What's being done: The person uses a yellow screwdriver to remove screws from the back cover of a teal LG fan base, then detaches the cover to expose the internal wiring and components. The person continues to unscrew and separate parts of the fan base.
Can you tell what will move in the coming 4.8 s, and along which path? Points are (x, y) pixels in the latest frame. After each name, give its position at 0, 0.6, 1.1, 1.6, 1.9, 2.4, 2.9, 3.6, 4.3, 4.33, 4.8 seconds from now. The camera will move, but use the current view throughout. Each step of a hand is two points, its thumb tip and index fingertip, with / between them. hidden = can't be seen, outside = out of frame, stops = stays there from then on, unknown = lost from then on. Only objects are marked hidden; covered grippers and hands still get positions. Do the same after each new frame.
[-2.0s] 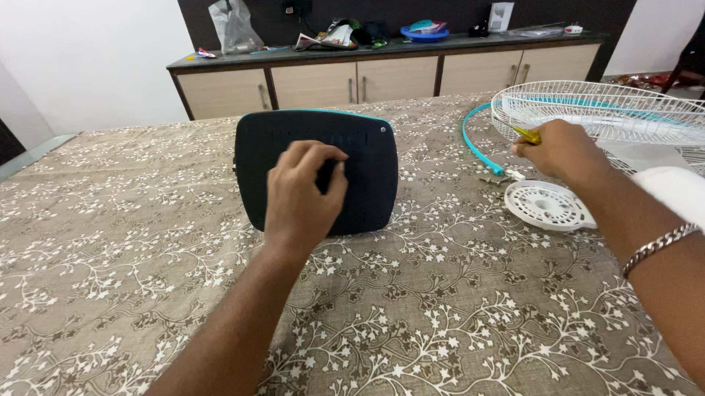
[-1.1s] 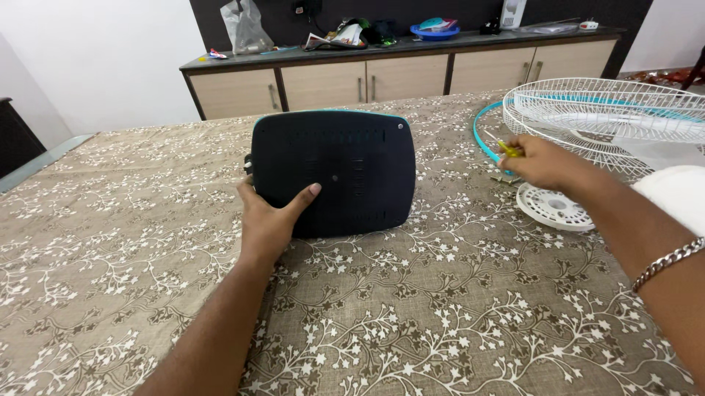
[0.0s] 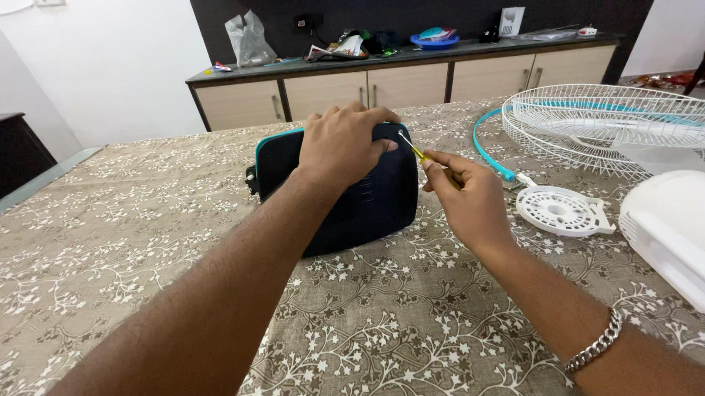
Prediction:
yellow screwdriver: (424, 160) (440, 160) (448, 147) (443, 139) (424, 137) (423, 127) (422, 139) (431, 138) (427, 137) (436, 137) hidden
left hand: (394, 148)/(393, 121) (398, 147)/(398, 120) (401, 152)/(407, 120) (407, 149)/(406, 123) (408, 144)/(409, 134) (405, 136)/(403, 132) (404, 137)/(402, 131) (406, 146)/(408, 124) (404, 138)/(407, 124) (404, 137)/(407, 124) (404, 143)/(405, 132)
right hand: (430, 166)/(424, 153) (435, 161)/(433, 147) (430, 144)/(443, 143) (446, 151)/(439, 145) (432, 124)/(436, 112) (419, 130)/(424, 113) (412, 148)/(425, 134) (439, 147)/(436, 128) (427, 153)/(424, 130) (435, 147)/(433, 125) (464, 138)/(450, 147)

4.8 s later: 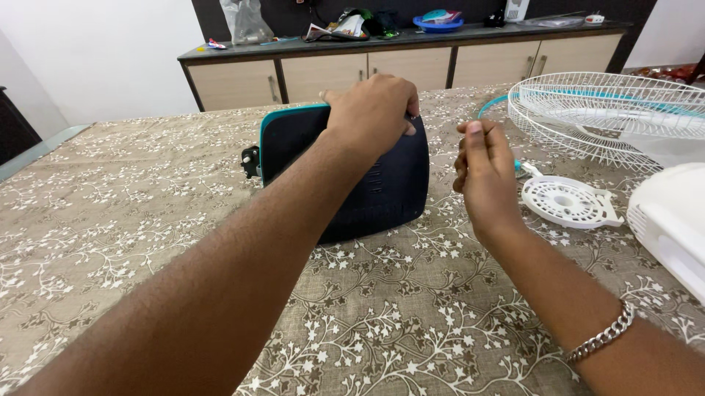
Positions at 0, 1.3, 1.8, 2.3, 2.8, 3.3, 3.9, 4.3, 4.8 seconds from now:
yellow screwdriver: hidden (448, 174) (443, 176) (438, 181) (439, 175) (460, 170) (454, 131) stops
black vented base cover: (363, 187) (355, 189) (355, 186) (353, 198) (341, 183) stops
teal fan base: (274, 114) (272, 112) (267, 113) (261, 117) (261, 117) (263, 115) (258, 118) stops
left hand: (409, 128)/(410, 116) (419, 131)/(418, 113) (415, 123)/(410, 119) (428, 121)/(402, 103) (401, 125)/(407, 115) (413, 143)/(406, 118) (402, 133)/(398, 109) (406, 136)/(399, 112) (407, 136)/(401, 110)
right hand: (473, 122)/(457, 133) (415, 179)/(425, 171) (417, 177)/(418, 166) (407, 184)/(413, 170) (419, 178)/(415, 171) (486, 135)/(462, 155) (451, 135)/(458, 125) stops

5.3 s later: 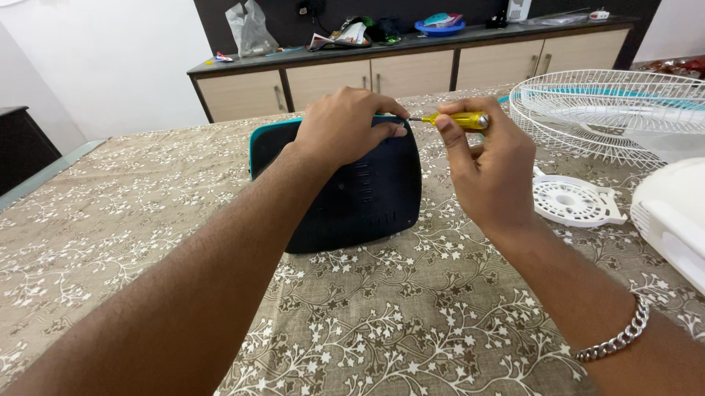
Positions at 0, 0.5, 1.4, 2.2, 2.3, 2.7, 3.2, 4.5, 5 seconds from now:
yellow screwdriver: (454, 120) (441, 126) (418, 118) (411, 119) (411, 121) (407, 118) (414, 119) (459, 173) (511, 121)
teal fan base: (263, 130) (263, 129) (255, 129) (252, 131) (252, 132) (250, 133) (253, 131) (270, 122) (302, 116)
small silver screw: (404, 121) (406, 124) hidden hidden hidden hidden hidden (426, 131) hidden
left hand: (403, 137)/(400, 119) (406, 138)/(403, 120) (400, 133)/(397, 120) (394, 133)/(399, 121) (396, 134)/(399, 120) (395, 135)/(398, 120) (395, 135)/(400, 121) (425, 137)/(433, 126) (435, 160)/(442, 133)
right hand: (439, 119)/(448, 111) (423, 125)/(434, 112) (405, 125)/(401, 101) (423, 128)/(414, 114) (407, 118)/(405, 102) (416, 120)/(401, 102) (415, 119)/(412, 101) (443, 131)/(430, 143) (493, 134)/(500, 138)

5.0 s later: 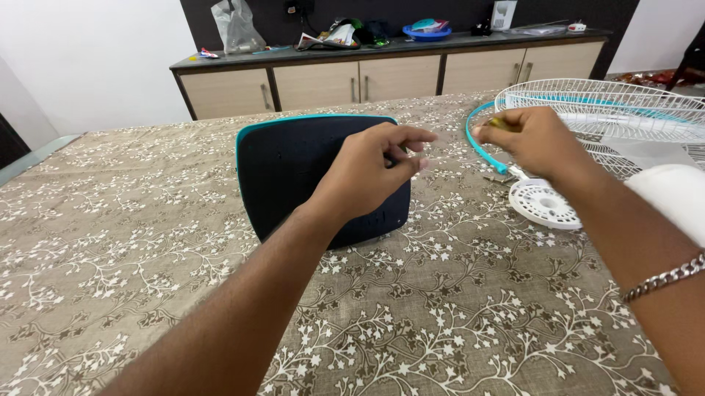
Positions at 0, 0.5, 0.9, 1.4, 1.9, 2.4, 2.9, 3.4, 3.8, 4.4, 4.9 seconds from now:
yellow screwdriver: (498, 123) (551, 153) (554, 157) (440, 158) (438, 175) (458, 183) (474, 177) (472, 190) (467, 198) (536, 148) (548, 173)
black vented base cover: (322, 179) (322, 179) (329, 181) (340, 176) (340, 185) (340, 200) (96, 263) (37, 320) (49, 319) (53, 321) (82, 318)
white round perforated motor plate: (545, 205) (545, 205) (545, 205) (545, 205) (545, 205) (545, 205) (545, 205) (545, 205) (545, 205) (545, 205) (532, 219)
left hand: (426, 161)/(433, 134) (259, 142)/(232, 128) (273, 183)/(238, 160) (268, 178)/(252, 177) (279, 200)/(261, 213) (281, 226)/(282, 212) (18, 294)/(36, 285) outside outside outside (93, 259)/(57, 251)
right hand: (481, 136)/(487, 140) (552, 169)/(566, 167) (540, 176)/(558, 173) (411, 166)/(420, 175) (407, 185)/(412, 179) (427, 198)/(428, 190) (454, 157)/(455, 167) (478, 160)/(458, 157) (459, 166)/(449, 167) (519, 168)/(529, 159) (542, 194)/(537, 188)

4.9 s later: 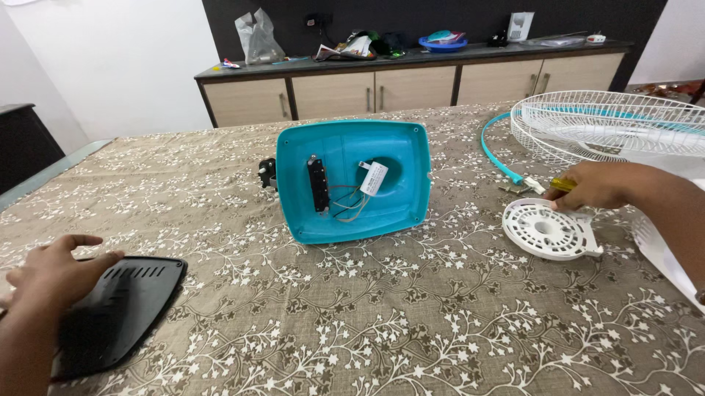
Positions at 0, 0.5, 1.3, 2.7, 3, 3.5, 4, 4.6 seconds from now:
yellow screwdriver: (563, 185) (574, 158) (556, 170) (473, 221) (499, 184) (535, 170) stops
black vented base cover: (110, 311) (103, 308) (250, 311) (425, 295) stops
left hand: (121, 255)/(88, 247) (80, 270)/(21, 287) (225, 283)/(187, 269) (342, 265)/(333, 251) (341, 262)/(328, 253) (345, 263)/(325, 266) (341, 263)/(324, 265) (347, 262)/(325, 269)
right hand: (556, 206)/(551, 200) (555, 184)/(564, 178) (545, 188)/(557, 197) (470, 256)/(466, 246) (481, 214)/(480, 204) (525, 195)/(538, 187) (535, 196)/(539, 192) (529, 185)/(538, 180)

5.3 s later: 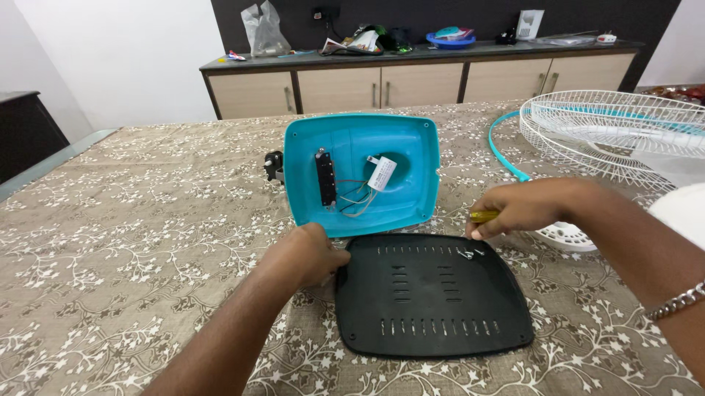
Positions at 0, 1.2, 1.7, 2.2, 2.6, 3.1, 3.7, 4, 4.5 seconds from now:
yellow screwdriver: (484, 216) (471, 212) (462, 217) (459, 216) (460, 213) (481, 181) (465, 184) (429, 198) (364, 174)
black vented base cover: (430, 293) (216, 316) (77, 332) outside (34, 323) stops
small bunch of silver screws: (469, 253) (314, 253) (198, 270) (93, 285) stops
left hand: (345, 259)/(322, 261) (163, 265)/(170, 271) unknown
right hand: (473, 239)/(479, 236) (449, 232)/(459, 235) (441, 233)/(448, 234) (434, 232)/(444, 232) (433, 228)/(448, 229) (465, 181)/(452, 198) (470, 172)/(461, 182) (417, 194)/(421, 193) (345, 176)/(363, 165)

